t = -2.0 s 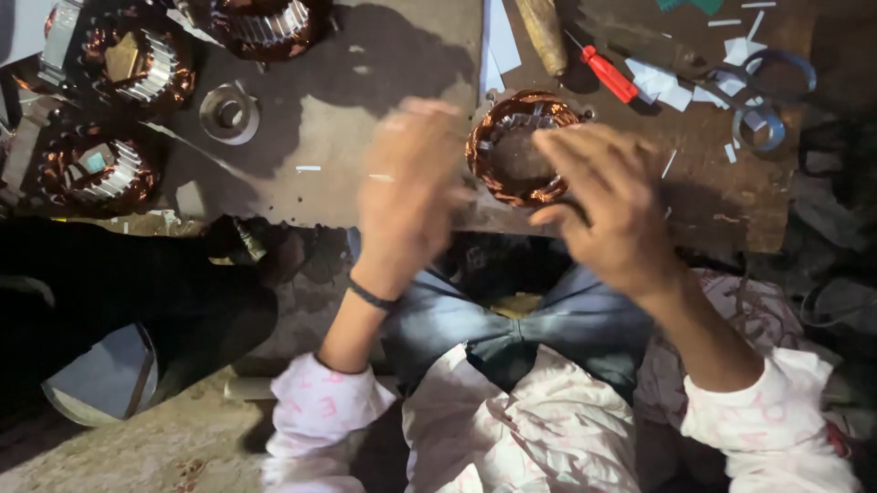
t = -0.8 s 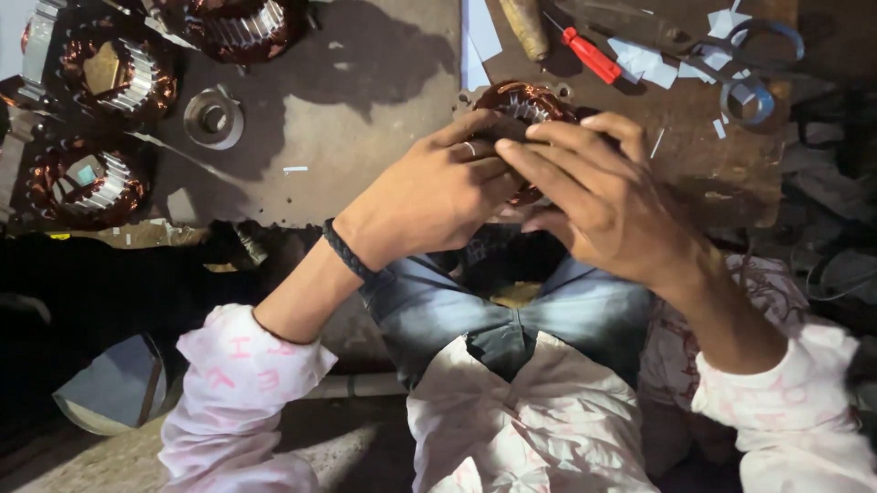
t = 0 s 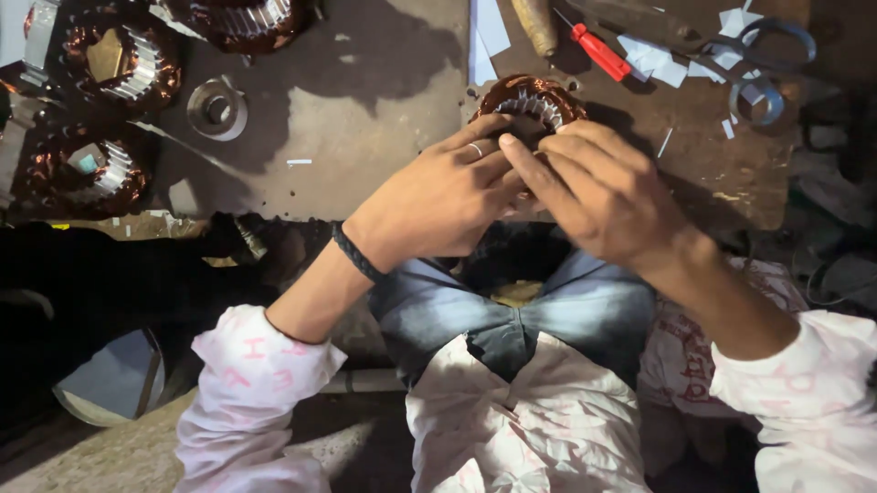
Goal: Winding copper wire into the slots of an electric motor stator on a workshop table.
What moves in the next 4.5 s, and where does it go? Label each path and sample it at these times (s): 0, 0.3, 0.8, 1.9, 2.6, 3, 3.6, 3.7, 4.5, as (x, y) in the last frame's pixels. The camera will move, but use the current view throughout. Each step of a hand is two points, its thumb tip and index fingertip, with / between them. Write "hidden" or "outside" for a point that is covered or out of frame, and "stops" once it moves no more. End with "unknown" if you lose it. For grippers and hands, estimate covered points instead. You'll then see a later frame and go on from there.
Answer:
copper-wound motor stator: (530, 134) (528, 135) (520, 132) (522, 136) (520, 136) (510, 141) (516, 137) (516, 137) (505, 139)
left hand: (490, 212)/(513, 176) (495, 208)/(503, 183) (527, 202)/(527, 154) (524, 200)/(536, 168) (502, 203)/(515, 170) (507, 212)/(507, 175) (490, 207)/(510, 172) (495, 207)/(510, 171) (573, 208)/(540, 144)
right hand: (540, 177)/(509, 137) (535, 210)/(505, 134) (535, 174)/(511, 130) (594, 123)/(588, 109) (562, 380)/(536, 344) (525, 202)/(497, 146) (534, 204)/(512, 150) (533, 200)/(512, 150) (610, 184)/(643, 132)

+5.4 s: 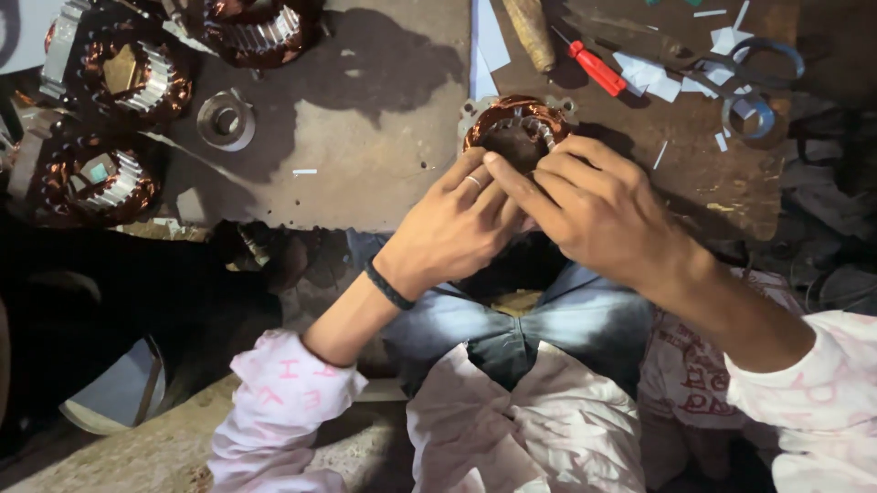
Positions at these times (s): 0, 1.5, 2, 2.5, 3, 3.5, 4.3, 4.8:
left hand: (514, 227)/(517, 184) (521, 220)/(519, 177) (529, 220)/(538, 180) (512, 235)/(515, 116) (547, 239)/(543, 191) (516, 222)/(481, 72) (519, 231)/(493, 78) (508, 234)/(510, 140)
right hand: (537, 204)/(493, 153) (537, 195)/(515, 154) (591, 213)/(593, 147) (493, 226)/(507, 207) (666, 198)/(704, 134) (476, 161)/(489, 49) (555, 205)/(529, 198) (570, 195)/(581, 120)

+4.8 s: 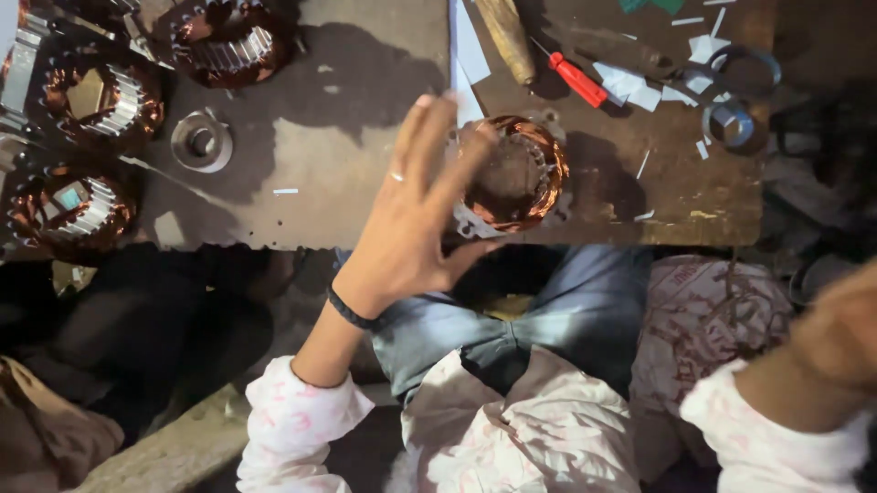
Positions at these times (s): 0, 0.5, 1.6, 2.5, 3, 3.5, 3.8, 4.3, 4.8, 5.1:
left hand: (493, 252)/(490, 162) (480, 251)/(492, 190) (528, 245)/(521, 182) (529, 239)/(509, 186) (495, 263)/(470, 200) (553, 217)/(521, 153) (484, 246)/(429, 125) (456, 236)/(451, 67) (454, 232)/(444, 81) (538, 253)/(525, 181)
right hand: (550, 217)/(558, 144) (532, 241)/(504, 203) (735, 231)/(751, 127) (462, 212)/(477, 87) (557, 209)/(506, 207) (549, 207)/(549, 164) (518, 197)/(537, 118) (527, 244)/(497, 204) (535, 211)/(503, 204) (617, 166)/(604, 146)

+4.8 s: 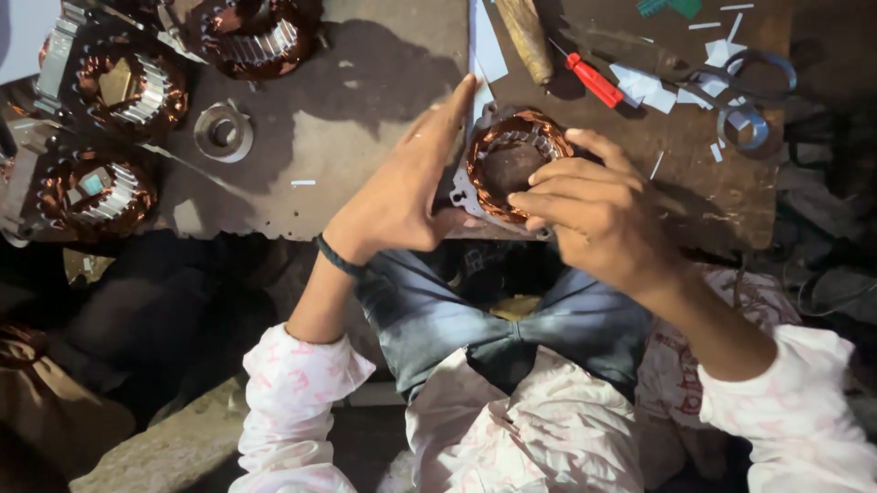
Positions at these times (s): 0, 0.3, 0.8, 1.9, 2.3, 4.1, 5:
copper-wound motor stator: (258, 36) (258, 36) (258, 36) (258, 36) (258, 36) (256, 33) (594, 168)
red-handled screwdriver: (588, 75) (588, 75) (588, 75) (588, 75) (588, 75) (590, 81) (696, 195)
left hand: (469, 224)/(468, 72) (552, 249)/(542, 175) (495, 236)/(481, 97) (478, 209)/(481, 152) (460, 190)/(448, 134) outside (568, 298)/(501, 159)
right hand: (551, 206)/(520, 199) (638, 162)/(626, 142) (571, 243)/(543, 203) (519, 261)/(522, 202) (515, 258)/(516, 200) (578, 103)/(596, 63) (628, 194)/(648, 149)

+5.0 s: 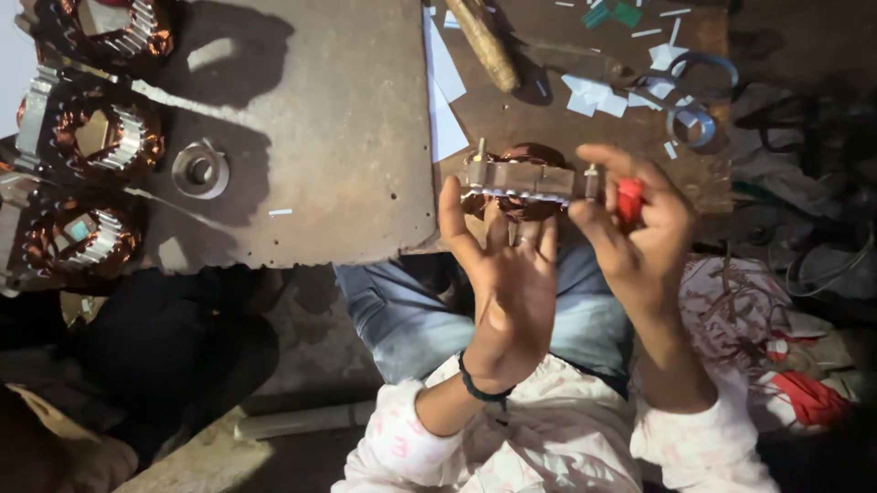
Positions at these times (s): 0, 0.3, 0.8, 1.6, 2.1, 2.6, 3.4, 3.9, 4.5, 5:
copper-wound motor stator: (528, 181) (507, 189) (523, 153) (524, 155) (493, 168) (455, 186) (450, 188) (454, 185) (449, 178) (450, 194)
red-handled screwdriver: (629, 199) (600, 183) (675, 260) (637, 279) (582, 283) (512, 265) (497, 252) (485, 241) (466, 237) (454, 245)
left hand: (496, 314)/(441, 178) (467, 270)/(395, 195) (564, 184)/(570, 73) (587, 185)/(513, 33) (531, 180)/(495, 97) (462, 203)/(431, 115) (442, 207)/(412, 105) (465, 214)/(415, 129) (466, 172)/(443, 137) (461, 190)/(442, 158)
right hand: (571, 201)/(588, 155) (557, 192)/(556, 162) (653, 277)/(645, 254) (627, 300)/(622, 280) (583, 297)/(588, 264) (520, 277)/(506, 253) (513, 282)/(493, 245) (479, 243)/(483, 234) (467, 262)/(462, 244) (477, 258)/(493, 295)

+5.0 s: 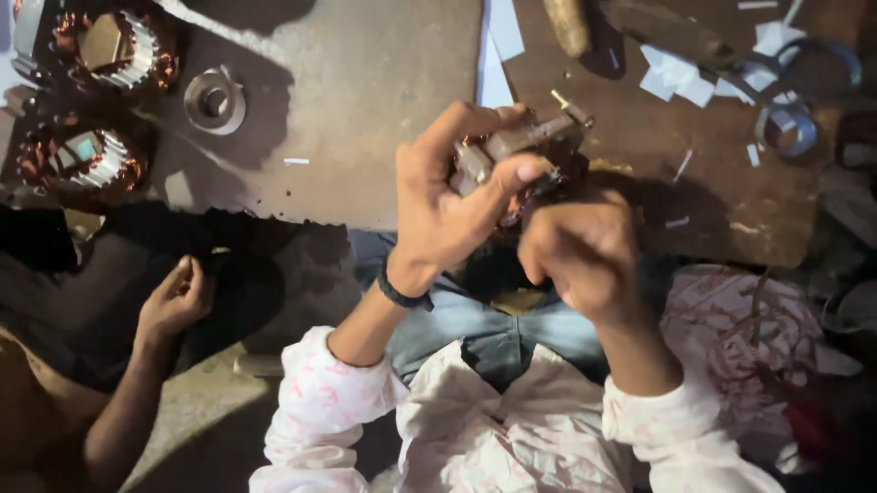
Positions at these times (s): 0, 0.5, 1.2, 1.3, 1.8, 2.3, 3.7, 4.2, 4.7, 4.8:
copper-wound motor stator: (522, 155) (521, 124) (585, 113) (577, 112) (583, 111) (582, 118) (569, 129) stops
red-handled screwdriver: (521, 212) (536, 205) (620, 253) (614, 244) (613, 245) (615, 247) (579, 218) (577, 232) (580, 213) hidden
left hand: (539, 152)/(519, 111) (520, 108)/(504, 78) (653, 114)/(615, 50) (660, 110)/(611, 31) (661, 112)/(616, 61) (650, 121)/(600, 54) (616, 134)/outside (614, 148)/outside (618, 145)/outside (617, 150)/(609, 47)
right hand: (545, 231)/(544, 274) (553, 292)/(554, 294) (607, 378)/(599, 341) (599, 360)/(596, 333) (571, 361)/(624, 342) (597, 364)/(616, 339) (523, 316)/(579, 314) (521, 325)/(577, 320) (531, 308)/(589, 307) (526, 292)/(587, 292)

